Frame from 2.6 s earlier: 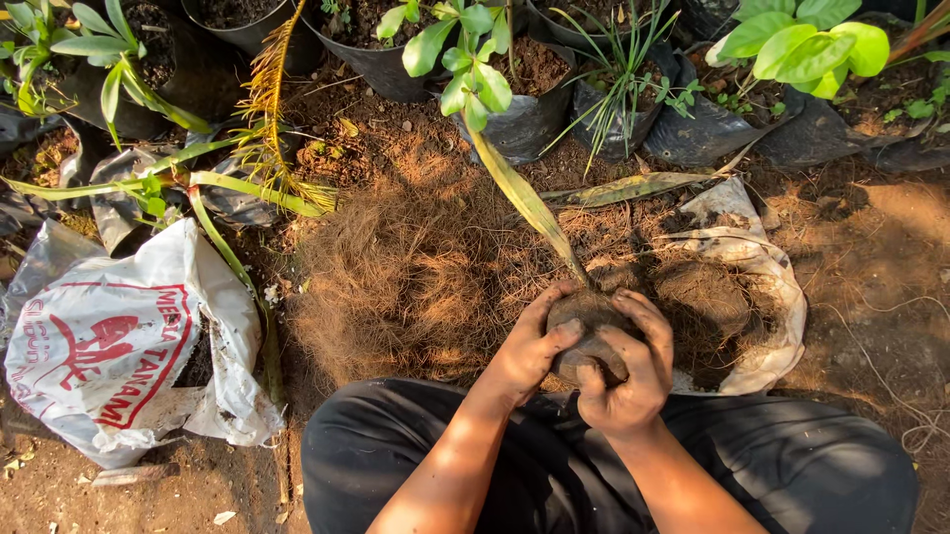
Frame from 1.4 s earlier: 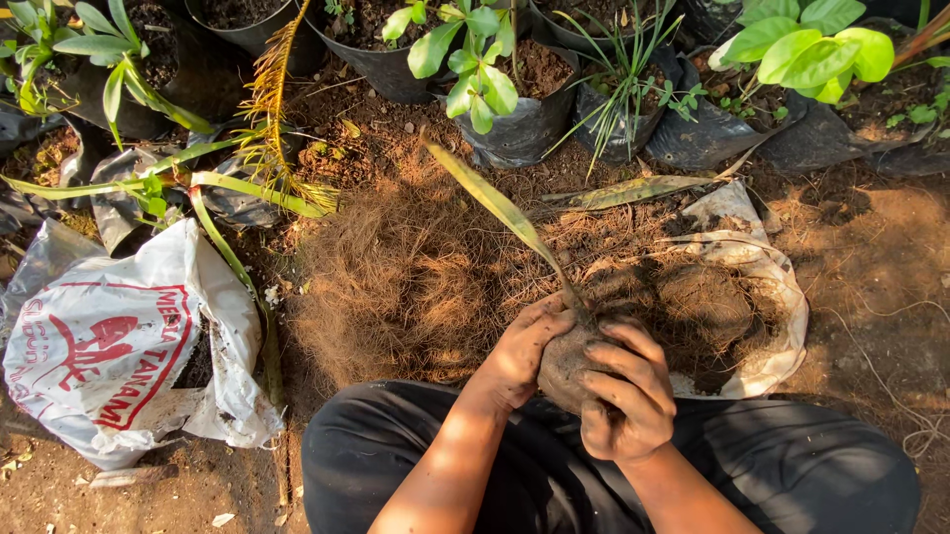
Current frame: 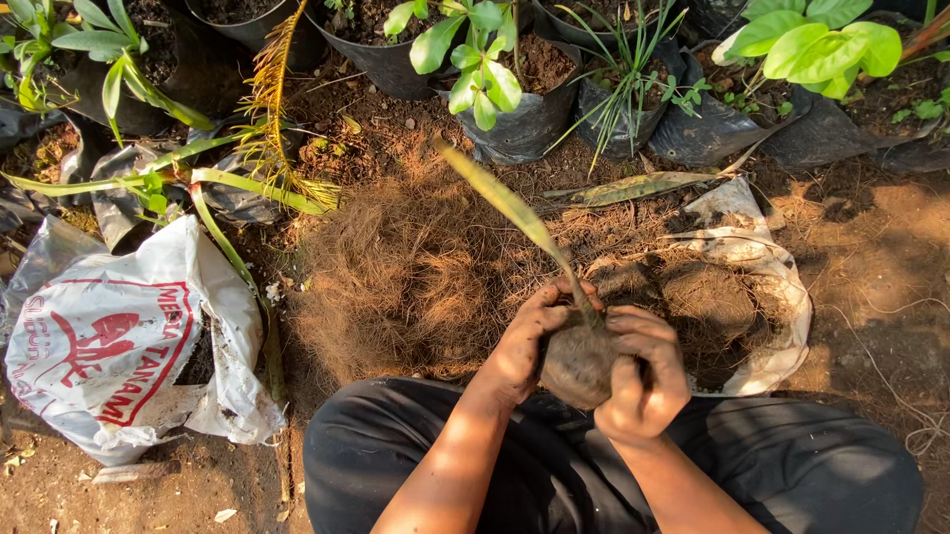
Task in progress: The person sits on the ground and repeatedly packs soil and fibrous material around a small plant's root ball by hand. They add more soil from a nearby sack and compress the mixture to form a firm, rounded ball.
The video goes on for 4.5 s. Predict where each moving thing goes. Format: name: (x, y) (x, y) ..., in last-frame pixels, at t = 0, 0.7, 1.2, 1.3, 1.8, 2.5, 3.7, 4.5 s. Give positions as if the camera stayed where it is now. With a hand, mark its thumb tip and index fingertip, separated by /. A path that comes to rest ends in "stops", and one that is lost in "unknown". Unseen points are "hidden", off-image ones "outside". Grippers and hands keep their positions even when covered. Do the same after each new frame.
single-leaf plant with soil root ball: (580, 360) (591, 341) (604, 326) (592, 326) (575, 317) (584, 308) (569, 305) (572, 292)
left hand: (564, 315)/(586, 293) (564, 296)/(587, 290) (548, 284)/(574, 283) (536, 286)/(578, 284) (530, 276)/(563, 269) (552, 286)/(546, 260) (547, 289)/(544, 261) (576, 319)/(546, 251)
right hand: (623, 357)/(620, 342) (556, 361)/(601, 330) (661, 329)/(644, 293) (647, 327)/(628, 291) (544, 360)/(583, 290) (578, 350)/(603, 262) (563, 359)/(593, 268) (588, 344)/(618, 259)

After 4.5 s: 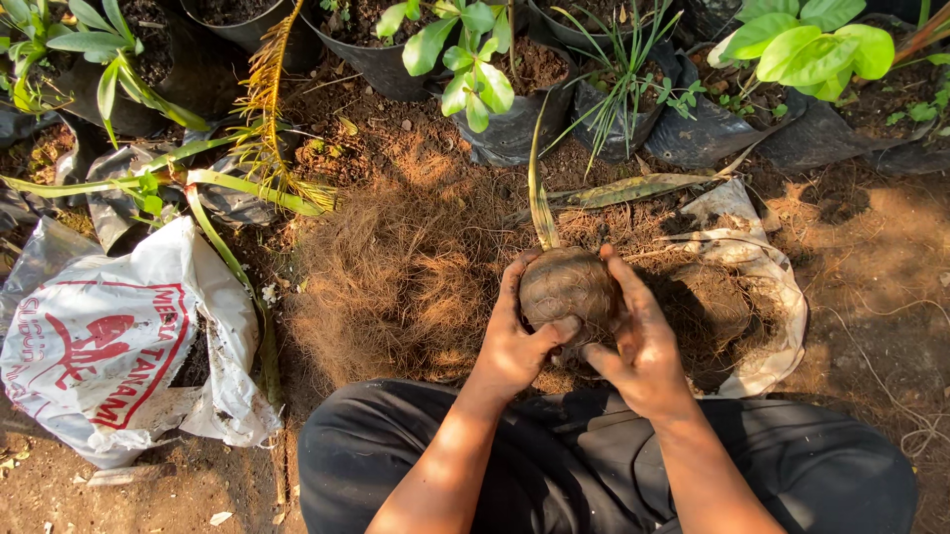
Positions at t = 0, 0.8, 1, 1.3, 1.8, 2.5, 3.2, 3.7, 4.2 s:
single-leaf plant with soil root ball: (567, 294) (576, 290) (575, 292) (576, 293) (569, 293) (580, 319) (577, 328) (583, 341) (584, 336)
left hand: (571, 321)/(541, 253) (578, 331)/(544, 258) (569, 329)/(542, 253) (560, 308)/(543, 253) (563, 301)/(539, 247) (573, 311)/(570, 278) (527, 286)/(558, 279) (561, 291)/(570, 294) (521, 281)/(564, 285)
right hand: (582, 346)/(613, 261) (592, 332)/(623, 254) (594, 330)/(622, 253) (598, 334)/(624, 254) (580, 337)/(612, 263) (573, 348)/(614, 295) (626, 317)/(607, 284) (564, 345)/(591, 315) (641, 318)/(620, 294)

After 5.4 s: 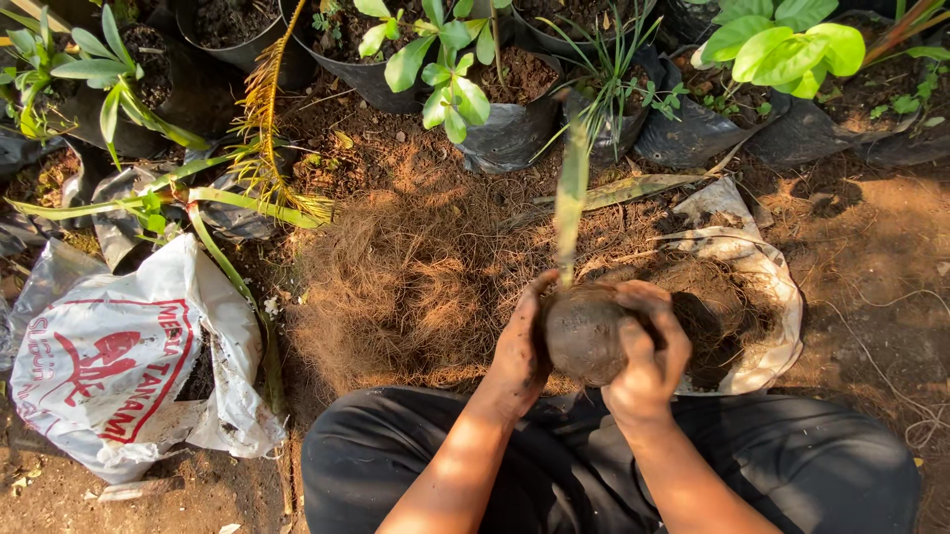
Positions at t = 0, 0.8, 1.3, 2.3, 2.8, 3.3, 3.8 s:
single-leaf plant with soil root ball: (585, 334) (560, 352) (582, 344) (540, 323) (561, 322) (573, 331) (566, 316)
clump of fibrous soil: (711, 314) (711, 314) (711, 314) (688, 304) (640, 315) (617, 339) (593, 327)
left hand: (527, 290)/(559, 270) (530, 292)/(557, 294) (534, 297)/(565, 294) (484, 282)/(516, 273) (532, 280)/(534, 252) (589, 352)/(577, 305) (559, 298)/(561, 292)
right hand: (625, 327)/(620, 303) (549, 355)/(565, 338) (602, 324)/(598, 314) (667, 284)/(706, 248) (650, 289)/(661, 255) (595, 327)/(605, 303) (588, 318)/(603, 303)

